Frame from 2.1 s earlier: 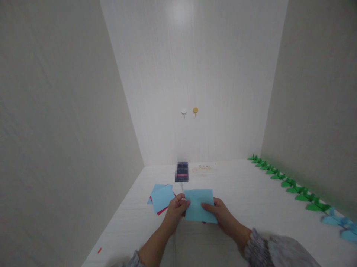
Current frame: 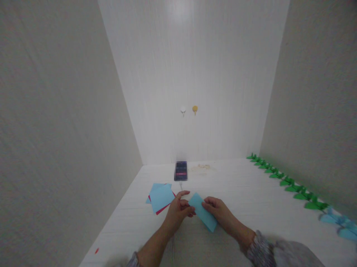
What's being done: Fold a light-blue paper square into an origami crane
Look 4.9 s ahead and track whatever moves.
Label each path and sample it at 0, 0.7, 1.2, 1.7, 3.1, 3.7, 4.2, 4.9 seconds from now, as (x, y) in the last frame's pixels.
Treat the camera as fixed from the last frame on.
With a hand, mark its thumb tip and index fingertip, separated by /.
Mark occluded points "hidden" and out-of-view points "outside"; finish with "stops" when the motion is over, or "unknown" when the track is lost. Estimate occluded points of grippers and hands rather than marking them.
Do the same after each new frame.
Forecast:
light-blue origami paper: (203, 212) (203, 214) (203, 214) (205, 219) (207, 220) (206, 228) (203, 220) (202, 220)
left hand: (195, 208)/(189, 194) (195, 209)/(189, 194) (194, 207)/(190, 194) (195, 209)/(191, 195) (197, 212)/(193, 198) (198, 213)/(197, 209) (195, 208)/(193, 204) (196, 209)/(195, 211)
right hand: (202, 203)/(203, 209) (203, 204)/(203, 209) (202, 205)/(205, 210) (201, 204)/(202, 210) (203, 202)/(204, 211) (199, 209)/(199, 218) (201, 208)/(202, 216) (202, 208)/(201, 215)

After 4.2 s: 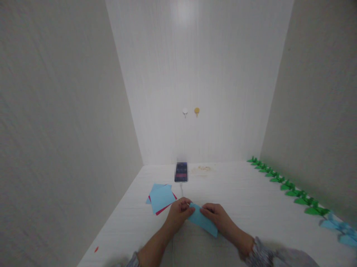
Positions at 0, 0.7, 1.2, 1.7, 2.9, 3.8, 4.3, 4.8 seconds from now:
left hand: (195, 209)/(193, 206) (196, 210)/(194, 212) stops
right hand: (201, 209)/(201, 218) (202, 209)/(200, 216) (200, 212)/(200, 220) (202, 212)/(200, 217) (202, 211)/(201, 213) (203, 206)/(204, 209) (202, 211)/(201, 212) (206, 205)/(205, 207)

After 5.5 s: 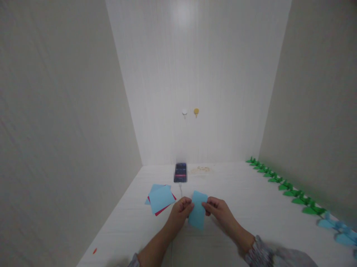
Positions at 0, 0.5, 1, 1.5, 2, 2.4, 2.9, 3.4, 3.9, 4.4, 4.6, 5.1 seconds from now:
light-blue origami paper: (197, 210) (200, 216) (201, 217) (203, 217) (202, 217) (203, 218) (202, 220) (201, 222) (202, 222) (202, 223) stops
left hand: (193, 203)/(193, 205) (192, 202)/(198, 203) (193, 204)/(199, 202) (194, 206)/(199, 203) (195, 206)/(199, 205) (194, 205)/(195, 211) (195, 205)/(194, 212) stops
right hand: (203, 203)/(206, 211) (203, 206)/(205, 203) (203, 206)/(204, 200) (204, 205)/(205, 208) (204, 204)/(207, 209) (204, 205)/(208, 209) (203, 206)/(208, 210) (204, 204)/(208, 210) (204, 203)/(208, 208) (204, 205)/(206, 204) (204, 204)/(204, 206) (204, 203)/(207, 213)

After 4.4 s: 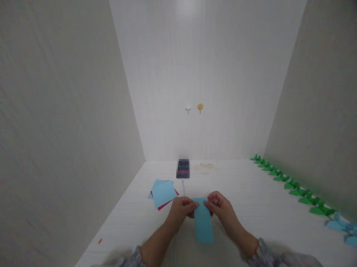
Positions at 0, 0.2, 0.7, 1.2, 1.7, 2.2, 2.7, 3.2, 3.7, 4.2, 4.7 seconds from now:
light-blue origami paper: (203, 220) (203, 221) (205, 221) (206, 224) (204, 223) (203, 224) (202, 226) (202, 219) (205, 214) (206, 207) (206, 206)
left hand: (198, 203)/(196, 210) (197, 203)/(195, 209) (198, 203)/(197, 210) (199, 204)/(198, 212) (198, 204)/(200, 210) (198, 203)/(199, 205) (196, 202)/(193, 207) (199, 203)/(196, 208) (201, 209)/(199, 210) (201, 213)/(199, 212) (202, 214)/(201, 215)
right hand: (206, 202)/(208, 201) (206, 201)/(206, 203) (206, 200)/(208, 210) (206, 201)/(204, 207) (205, 201)/(205, 208) (205, 201)/(205, 210) (204, 203)/(203, 211) (207, 199)/(204, 205) (209, 195)/(207, 200) (213, 192)/(210, 197) (214, 192)/(210, 195)

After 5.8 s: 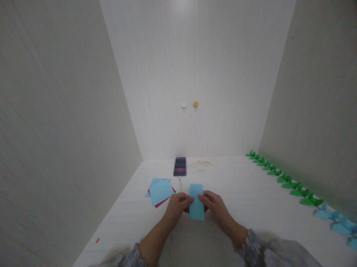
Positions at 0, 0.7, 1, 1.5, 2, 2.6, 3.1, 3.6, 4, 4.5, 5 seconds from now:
left hand: (194, 198)/(193, 203) (192, 197)/(193, 198) (188, 193)/(195, 201) (195, 202)/(196, 200) (195, 204)/(194, 198) (196, 203)/(193, 197) (194, 200)/(191, 195) stops
right hand: (201, 195)/(198, 200) (201, 200)/(195, 199) (202, 199)/(196, 197) (205, 198)/(198, 192) (202, 197)/(198, 198) (203, 196)/(199, 197) (205, 197)/(197, 194) (204, 196)/(197, 194) (204, 195)/(198, 196) (205, 195)/(201, 194) (204, 200)/(201, 199)

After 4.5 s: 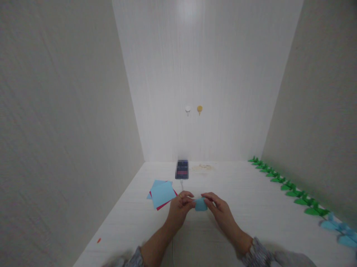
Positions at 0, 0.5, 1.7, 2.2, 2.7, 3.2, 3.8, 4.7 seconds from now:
light-blue origami paper: (200, 204) (198, 204) (198, 209) (201, 210) (202, 213) (205, 213) (202, 207) (198, 217)
left hand: (196, 203)/(193, 198) (194, 204)/(196, 199) (194, 207)/(196, 200) (196, 207)/(195, 200) (198, 208)/(198, 210) (200, 208)/(198, 209) (197, 204)/(196, 205) (196, 204)/(196, 207)
right hand: (207, 199)/(202, 197) (205, 203)/(203, 202) (207, 205)/(206, 208) (208, 201)/(207, 204) (207, 204)/(205, 196) (202, 205)/(203, 209) (209, 196)/(205, 200) (201, 206)/(201, 214)

